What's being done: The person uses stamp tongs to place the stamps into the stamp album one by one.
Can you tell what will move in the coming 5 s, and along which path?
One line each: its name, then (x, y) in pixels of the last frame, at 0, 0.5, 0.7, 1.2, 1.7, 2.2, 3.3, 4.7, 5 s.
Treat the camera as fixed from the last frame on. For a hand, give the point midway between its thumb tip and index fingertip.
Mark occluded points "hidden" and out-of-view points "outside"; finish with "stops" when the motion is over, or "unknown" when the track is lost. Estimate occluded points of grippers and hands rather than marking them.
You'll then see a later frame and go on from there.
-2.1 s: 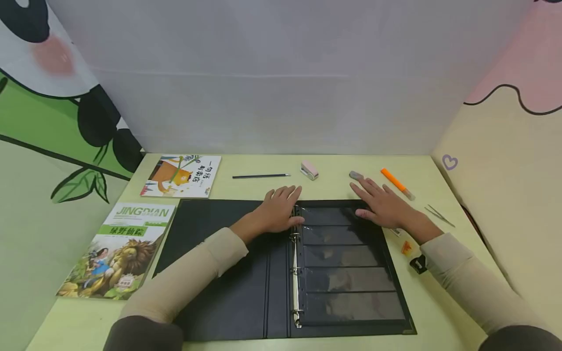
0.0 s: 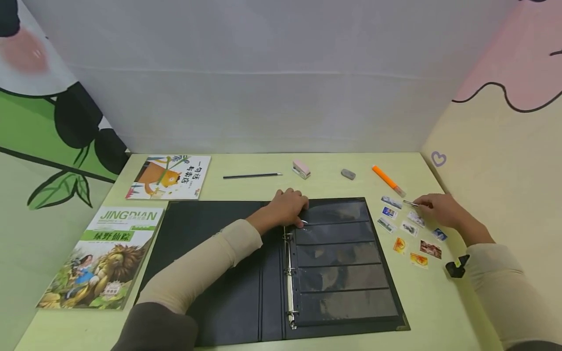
metal stamp tongs: (414, 204) (408, 202) (407, 202) (402, 191) (367, 186) (332, 192) (326, 201) (344, 194) (376, 198)
wide blue-grey stamp: (392, 202) (392, 202) (390, 203) (386, 193) (351, 190) (318, 200) (316, 212) (311, 218) (311, 218)
right hand: (406, 205) (401, 202) (400, 202) (395, 192) (360, 187) (325, 193) (318, 199) (338, 193) (369, 198)

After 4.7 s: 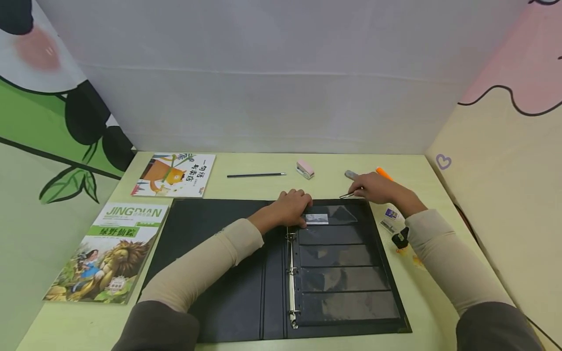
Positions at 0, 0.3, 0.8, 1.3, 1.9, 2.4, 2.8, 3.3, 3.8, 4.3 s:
metal stamp tongs: (350, 194) (382, 199) (409, 208) (406, 206) (371, 187) (350, 195) (347, 204) (347, 206) (349, 207) (368, 199)
blue stamp with white border: (392, 214) (392, 214) (392, 214) (393, 212) (359, 193) (337, 206) (340, 216) stops
right hand: (343, 194) (375, 200) (402, 208) (399, 207) (367, 186) (340, 195) (341, 202) (341, 204) (342, 205) (362, 198)

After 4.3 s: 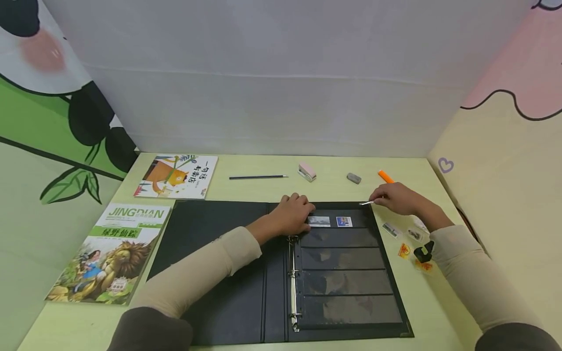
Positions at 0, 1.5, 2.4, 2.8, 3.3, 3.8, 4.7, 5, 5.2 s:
metal stamp tongs: (370, 202) (406, 225) (371, 205) (340, 212) (332, 226) (333, 228) (335, 226) (351, 213) (369, 214)
white stamp with green-grey picture: (391, 229) (391, 229) (356, 212) (328, 222) (326, 237) stops
left hand: (305, 218) (306, 238) stops
right hand: (363, 201) (399, 224) (362, 205) (333, 212) (324, 223) (325, 226) (327, 224) (342, 214) (363, 213)

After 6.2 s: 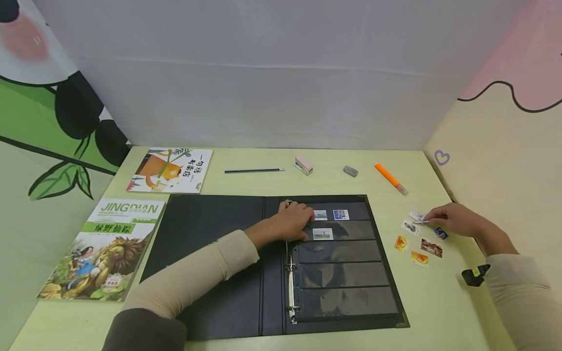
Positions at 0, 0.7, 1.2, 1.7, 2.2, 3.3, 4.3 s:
metal stamp tongs: (422, 222) (390, 202) (356, 209) (356, 220) (373, 205) (436, 214) (408, 209)
white stamp with dark ink picture: (410, 227) (376, 210) (347, 221) (350, 233) stops
pale pink stamp: (417, 216) (417, 216) (417, 216) (417, 216) (417, 216) (417, 216) (394, 213)
left hand: (303, 230) (303, 230) (303, 230) (303, 230) (304, 226) (305, 251) (303, 250)
right hand: (416, 222) (384, 202) (349, 209) (349, 217) (368, 205) (429, 213) (401, 208)

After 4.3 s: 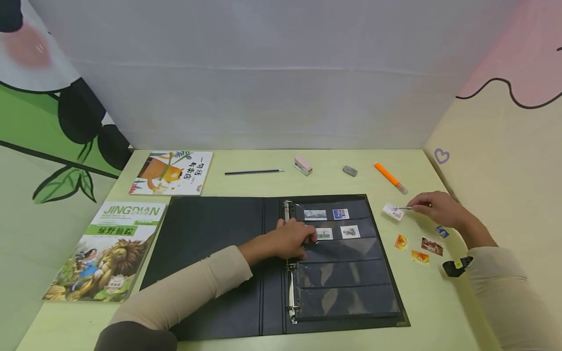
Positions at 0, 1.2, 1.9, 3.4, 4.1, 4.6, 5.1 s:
metal stamp tongs: (407, 208) (333, 238) (327, 243) (414, 235) (386, 212) (354, 223) (352, 236)
pale pink stamp: (393, 212) (325, 250) (320, 254) stops
yellow-orange stamp: (400, 242) (400, 242) (400, 242) (400, 242) (373, 224) (347, 237) (347, 251)
right hand: (401, 207) (326, 234) (320, 238) (408, 234) (379, 212) (346, 221) (344, 233)

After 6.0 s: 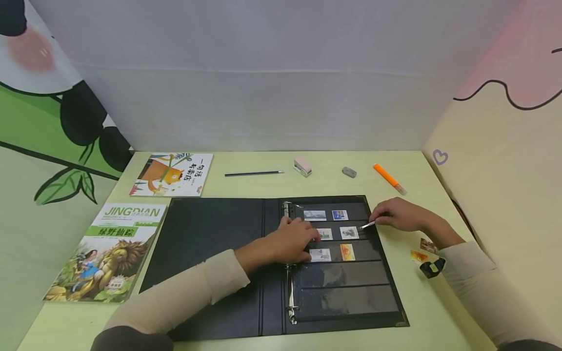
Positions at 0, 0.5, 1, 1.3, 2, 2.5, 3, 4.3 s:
metal stamp tongs: (370, 224) (418, 226) (441, 235) (437, 238) (421, 226) (370, 221) (335, 239) (334, 255)
dark red-brown stamp: (429, 246) (429, 246) (429, 246) (429, 246) (411, 236) (362, 231) (329, 254) (328, 277)
left hand: (308, 249) (305, 271) (305, 278) stops
right hand: (364, 222) (414, 226) (434, 233) (432, 236) (416, 225) (365, 220) (329, 236) (328, 252)

